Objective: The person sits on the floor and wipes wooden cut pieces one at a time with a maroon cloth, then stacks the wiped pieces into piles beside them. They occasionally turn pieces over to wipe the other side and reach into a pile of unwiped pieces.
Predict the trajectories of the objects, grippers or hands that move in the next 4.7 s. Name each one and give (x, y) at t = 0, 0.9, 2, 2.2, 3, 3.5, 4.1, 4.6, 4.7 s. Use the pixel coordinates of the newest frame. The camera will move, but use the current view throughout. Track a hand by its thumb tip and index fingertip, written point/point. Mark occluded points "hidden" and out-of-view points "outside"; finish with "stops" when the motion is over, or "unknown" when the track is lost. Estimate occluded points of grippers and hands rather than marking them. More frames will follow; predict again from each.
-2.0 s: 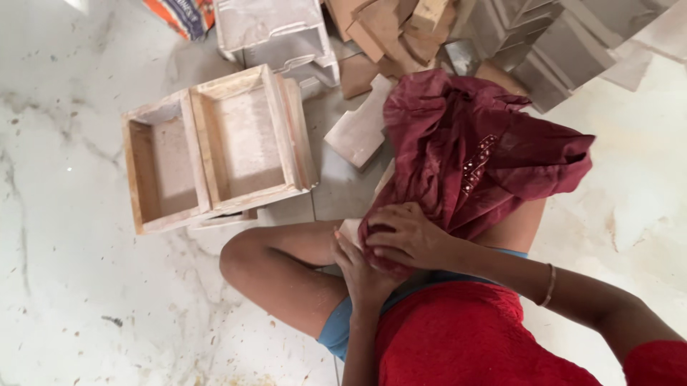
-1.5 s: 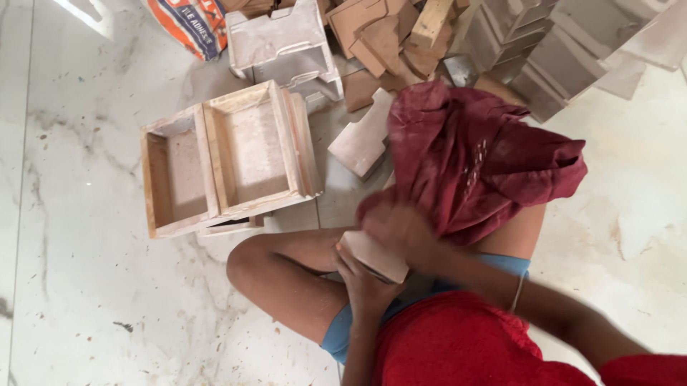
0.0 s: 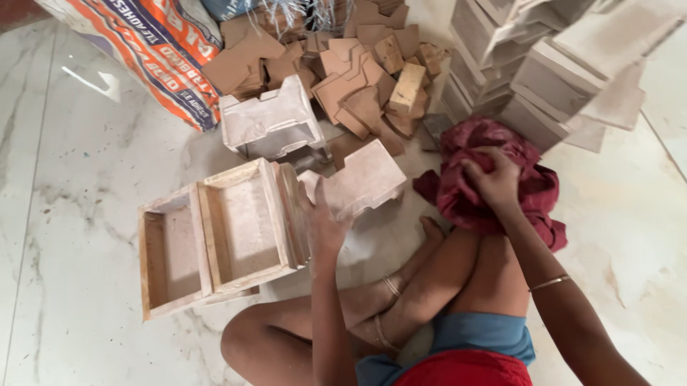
maroon cloth: (494, 184) (488, 175) (507, 164) (490, 177) (474, 203) (489, 217) (483, 209) (516, 141) (514, 140)
whitish notched wooden holder: (270, 118) (270, 116) (407, 185) (415, 258) (400, 272) (415, 272) (433, 296) (429, 264) (418, 266)
left hand: (349, 209)/(318, 178) (260, 118)/(258, 125) (350, 162)/(362, 156) (425, 260)/(392, 250) (409, 323)/(388, 298) (376, 275)/(342, 233) (377, 353)/(370, 248) (432, 326)/(370, 272) (427, 323)/(364, 279)
right hand: (470, 161)/(479, 150) (505, 150)/(502, 144) (493, 146)/(492, 140) (481, 147)/(483, 142) (456, 272)/(457, 254) (473, 303)/(466, 303) (484, 262)/(486, 271) (529, 85)/(521, 63) (515, 112)/(500, 82)

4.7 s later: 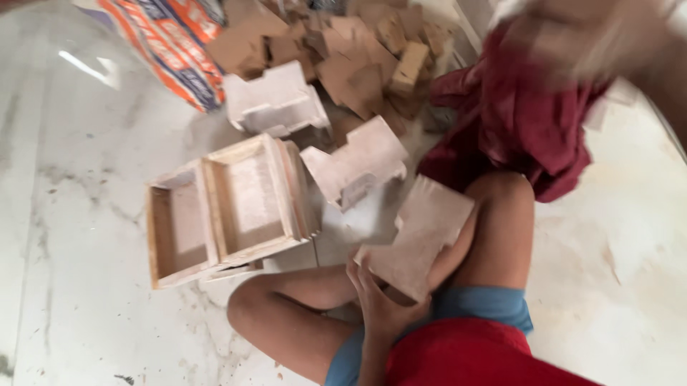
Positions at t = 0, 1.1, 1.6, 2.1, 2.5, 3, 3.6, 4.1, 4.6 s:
maroon cloth: (515, 113) (475, 176) (482, 172) (488, 127) (463, 169) (462, 162) stops
whitish notched wooden holder: (419, 238) (400, 264) (397, 254) (395, 216) (372, 222) (375, 228) (379, 233) stops
left hand: (427, 293)/(366, 250) (422, 278)/(371, 252) (416, 285)/(366, 258) (402, 254)/(361, 222) (391, 239)/(355, 208) (398, 250)/(353, 210) (401, 257)/(353, 214) stops
right hand: (516, 82)/(502, 52) (393, 229)/(401, 223) (409, 215)/(399, 205) (420, 130)/(421, 111) (368, 231)/(365, 202) (385, 218)/(375, 205) (387, 215)/(381, 200) (387, 209)/(387, 189) (387, 209)/(388, 189)

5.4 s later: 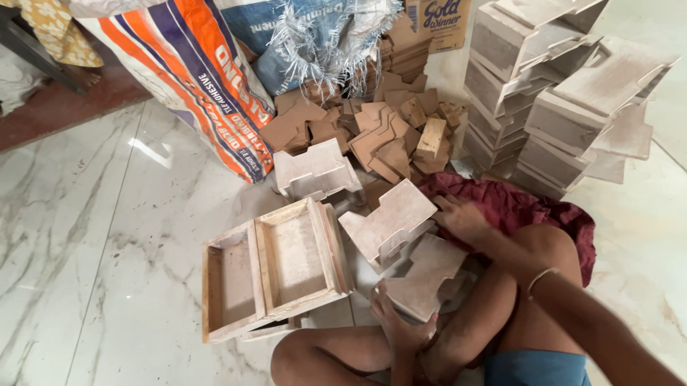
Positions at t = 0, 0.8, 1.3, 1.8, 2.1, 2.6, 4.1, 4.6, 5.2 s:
maroon cloth: (507, 212) (488, 219) (488, 221) (491, 219) (490, 220) (490, 223) (490, 181) (475, 217) (489, 213)
whitish notched wooden holder: (424, 277) (413, 298) (413, 298) (419, 294) (417, 294) (413, 295) (430, 277) (415, 299) (421, 294)
right hand: (431, 221)/(424, 213) (428, 289)/(419, 279) (423, 285)/(416, 276) (429, 268)/(420, 255) (412, 269)/(418, 250) (414, 275)/(415, 270) (429, 236)/(420, 227) (428, 299)/(412, 290) (431, 269)/(428, 261)

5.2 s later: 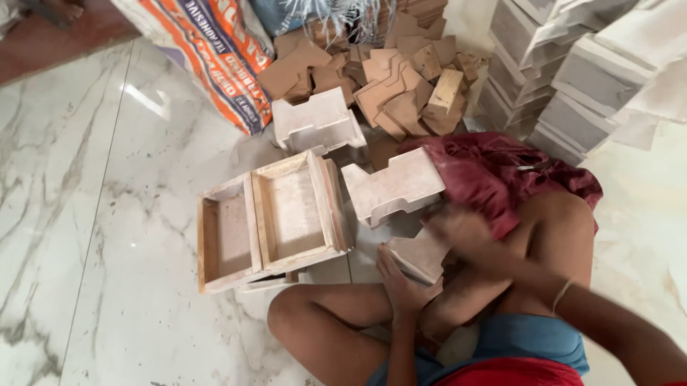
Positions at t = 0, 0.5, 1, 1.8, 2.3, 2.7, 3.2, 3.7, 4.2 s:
maroon cloth: (499, 177) (501, 178) (501, 176) (500, 181) (501, 177) (509, 175) (501, 177) (501, 177) (535, 157)
whitish notched wooden holder: (421, 255) (424, 251) (429, 246) (420, 252) (420, 250) (415, 237) (429, 259) (414, 250) (420, 245)
left hand: (441, 279)/(384, 247) (444, 276)/(389, 243) (446, 274)/(390, 241) (442, 273)/(399, 242) (440, 271)/(401, 247) (372, 251)/(384, 247) (434, 291)/(419, 273) (428, 294)/(383, 248) (438, 291)/(383, 244)
right hand: (432, 231)/(430, 223) (426, 214)/(432, 210) (424, 205)/(427, 202) (420, 221)/(425, 220) (430, 218)/(433, 215) (462, 182)/(454, 176) (451, 220)/(444, 220) (442, 211)/(438, 213) (433, 197)/(434, 189)

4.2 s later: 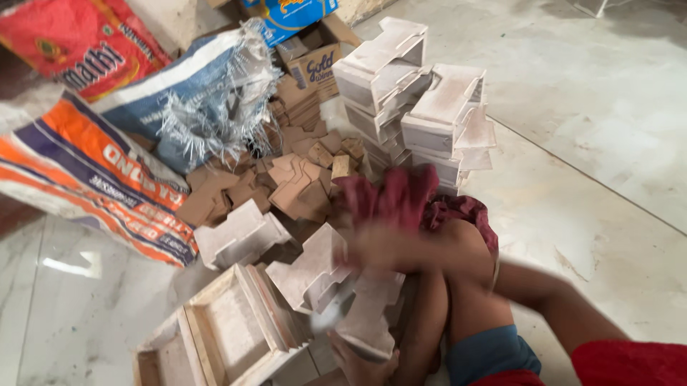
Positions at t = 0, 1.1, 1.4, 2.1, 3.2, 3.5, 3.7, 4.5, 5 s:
maroon cloth: (406, 206) (399, 225) (399, 226) (385, 235) stops
whitish notched wooden holder: (367, 311) (372, 317) (373, 321) (374, 331) (304, 246) (312, 241) (316, 238) (325, 242) (378, 245)
left hand: (400, 348)/(334, 324) (404, 347)/(338, 332) (405, 347)/(340, 330) (404, 346)/(339, 329) (285, 282)/(258, 273) (283, 276)/(295, 270) (296, 278)/(295, 274) (320, 309)/(296, 296) (428, 279)/(417, 281)
right hand: (345, 265)/(347, 258) (358, 277)/(365, 275) (361, 283)/(367, 281) (358, 306)/(357, 299) (370, 255)/(370, 245) (355, 220)/(352, 211) (342, 190)/(335, 195) (345, 274)/(346, 257) (421, 222)/(414, 192)

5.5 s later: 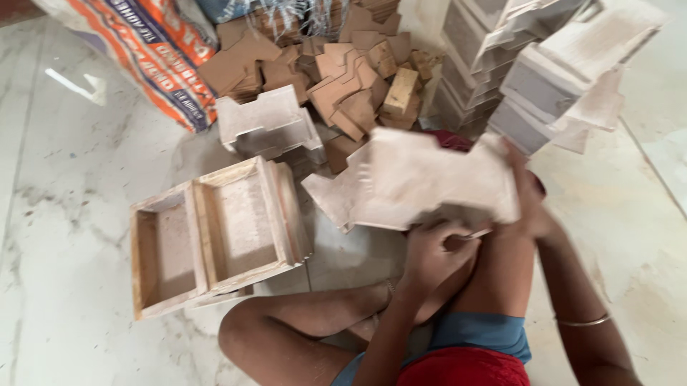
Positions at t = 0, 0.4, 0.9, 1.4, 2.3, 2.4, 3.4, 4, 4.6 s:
whitish notched wooden holder: (335, 195) (356, 183) (354, 194) (346, 161) (201, 168) (208, 189) outside outside outside
whitish notched wooden holder: (438, 182) (451, 143) (360, 180) (365, 168) (232, 167) (227, 183) (627, 86) (611, 6) (577, 18)
left hand: (472, 240)/(462, 232) (357, 221)/(311, 205) (310, 203)/(318, 197) (327, 194)/(310, 179) (162, 247)/(179, 205) (168, 257)/(183, 228) (615, 100)/(604, 37) outside outside
right hand: (483, 231)/(510, 139) (493, 167)/(502, 94) (405, 160)/(397, 134) (410, 137)/(390, 139) (283, 103)/(255, 64) (243, 117)/(228, 104) (609, 149)/(653, 156) (595, 69)/(601, 86) (552, 91)/(581, 106)

